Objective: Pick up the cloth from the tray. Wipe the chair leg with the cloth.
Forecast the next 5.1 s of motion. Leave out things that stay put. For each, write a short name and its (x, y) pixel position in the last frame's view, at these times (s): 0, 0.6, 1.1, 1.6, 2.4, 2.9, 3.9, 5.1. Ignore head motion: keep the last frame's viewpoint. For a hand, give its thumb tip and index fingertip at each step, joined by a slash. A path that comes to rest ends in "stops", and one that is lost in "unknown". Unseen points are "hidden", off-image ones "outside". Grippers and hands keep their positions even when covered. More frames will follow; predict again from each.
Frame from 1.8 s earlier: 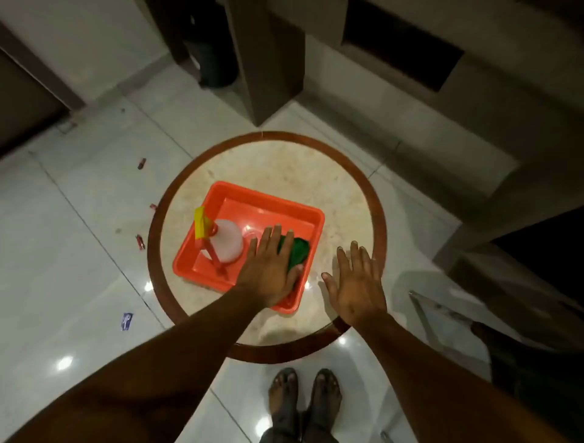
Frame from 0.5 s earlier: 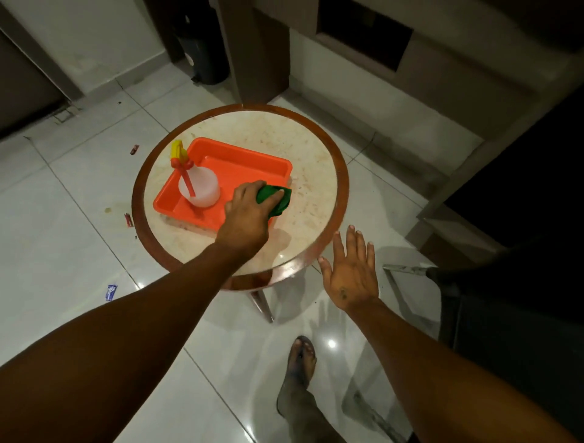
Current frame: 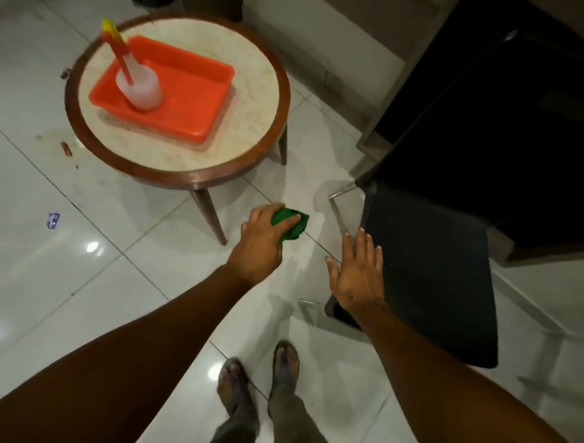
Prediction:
green cloth: (291, 224) (289, 308) (311, 297) (314, 298) (308, 303) (310, 302) (327, 320) (310, 278)
left hand: (274, 243)/(294, 214) (283, 300)/(287, 285) (296, 283)/(314, 290) (298, 284)/(317, 288) (308, 298)/(306, 294) (305, 297)/(306, 297) (318, 306)/(323, 305) (310, 265)/(316, 259)
right hand: (330, 254)/(348, 232) (343, 279)/(356, 255) (345, 279)/(358, 255) (346, 280)/(357, 257) (348, 280)/(356, 258) (348, 280)/(357, 258) (347, 280)/(356, 258) (344, 264)/(358, 242)

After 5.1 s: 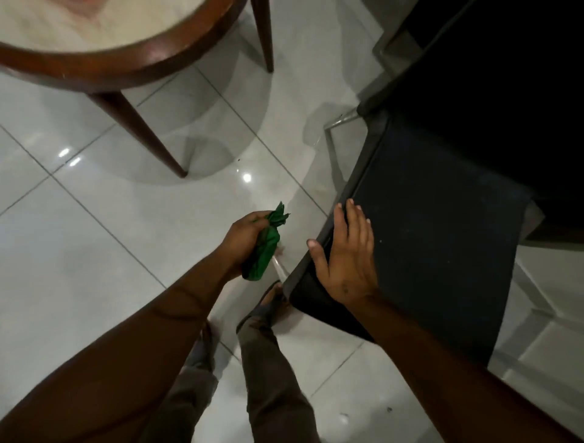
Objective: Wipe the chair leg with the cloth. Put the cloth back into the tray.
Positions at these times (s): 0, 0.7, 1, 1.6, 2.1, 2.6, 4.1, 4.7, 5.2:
green cloth: (266, 244) (326, 122) (343, 112) (353, 116) (356, 110) (357, 113) (340, 123) (346, 122) (349, 131)
left hand: (268, 227)/(279, 219) (327, 107)/(330, 105) (346, 94)/(349, 100) (341, 100)/(357, 106) (352, 86)/(370, 96) (353, 105)/(363, 104) (336, 112)/(341, 116) (337, 108)/(346, 110) (346, 111)/(345, 105)
right hand: (311, 237)/(340, 203) (357, 172)/(379, 130) (359, 167)/(378, 130) (361, 163)/(376, 133) (360, 164)/(377, 132) (360, 165)/(376, 133) (360, 166)/(374, 133) (360, 167)/(373, 132) (362, 172)/(374, 138)

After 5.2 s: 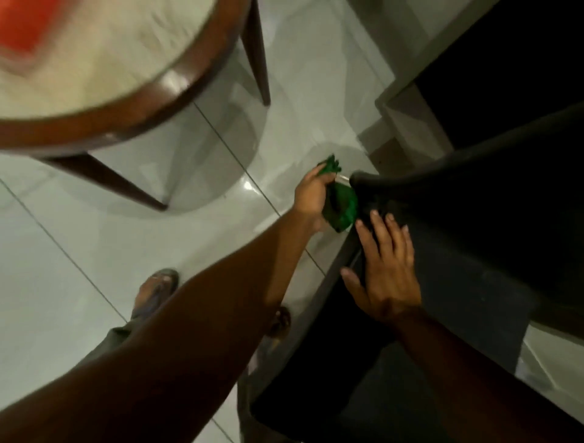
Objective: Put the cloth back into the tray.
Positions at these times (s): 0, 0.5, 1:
green cloth: (339, 198) (101, 114) outside
left hand: (336, 178)/(336, 168) (115, 75)/(114, 25) outside
right hand: (344, 263)/(363, 221) (196, 139)/(227, 100) (89, 1)/outside

